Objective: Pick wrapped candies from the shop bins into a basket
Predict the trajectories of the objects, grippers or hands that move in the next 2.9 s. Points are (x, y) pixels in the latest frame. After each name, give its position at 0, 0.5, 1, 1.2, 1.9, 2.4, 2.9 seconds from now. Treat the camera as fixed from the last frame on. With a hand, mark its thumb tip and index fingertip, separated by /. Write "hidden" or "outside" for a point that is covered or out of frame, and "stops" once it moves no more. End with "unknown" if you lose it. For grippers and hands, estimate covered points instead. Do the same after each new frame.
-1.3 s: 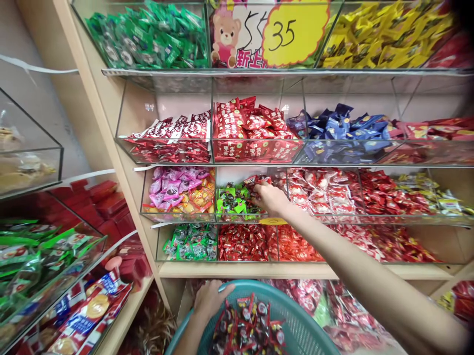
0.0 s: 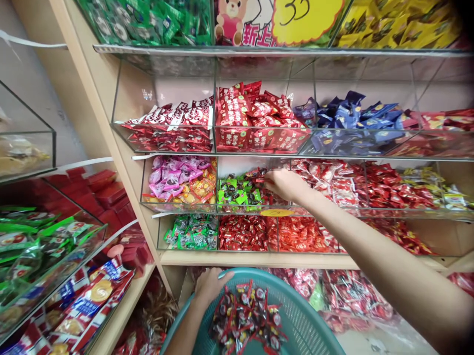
teal plastic basket: (250, 320) (252, 352) (248, 351) (248, 347) (249, 303) (247, 293) (248, 291)
handful of red and dark wrapped candies: (260, 178) (248, 286) (242, 291) hidden hidden hidden hidden
right hand: (267, 183)/(268, 183) (250, 281)/(249, 284) (246, 289)/(242, 289) (249, 296)/(241, 295) (252, 182)/(250, 179) (249, 176)/(251, 173) (254, 193)/(258, 194)

